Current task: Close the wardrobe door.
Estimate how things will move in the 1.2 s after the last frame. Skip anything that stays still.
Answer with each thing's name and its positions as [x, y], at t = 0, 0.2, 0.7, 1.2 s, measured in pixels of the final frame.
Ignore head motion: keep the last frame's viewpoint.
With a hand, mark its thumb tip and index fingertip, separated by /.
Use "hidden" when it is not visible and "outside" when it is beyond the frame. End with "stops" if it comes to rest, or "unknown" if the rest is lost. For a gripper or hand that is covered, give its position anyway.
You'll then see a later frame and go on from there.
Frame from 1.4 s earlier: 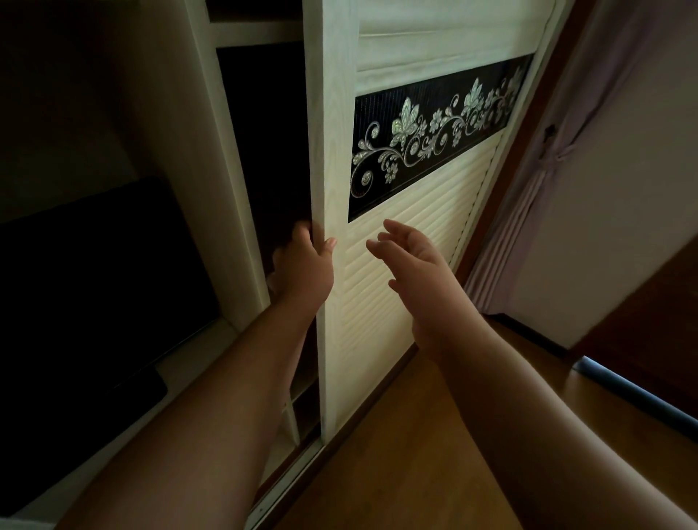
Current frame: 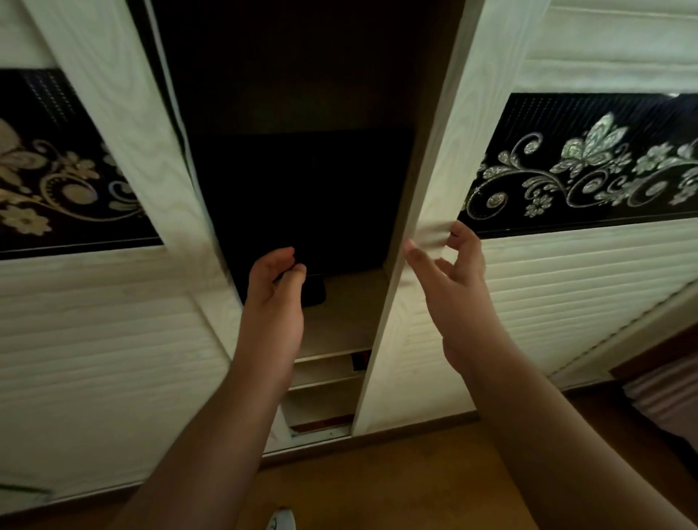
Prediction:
white sliding door with black floral band: [583, 191] [550, 191] [470, 191] [391, 191]
white sliding door with black floral band: [38, 197] [9, 197] outside outside
left hand: [297, 267]/[295, 248] [275, 276]/[269, 255] [212, 270]/[191, 241] [204, 275]/[180, 242]
right hand: [411, 242]/[444, 217] [380, 251]/[418, 222] [295, 272]/[343, 230] [226, 280]/[263, 233]

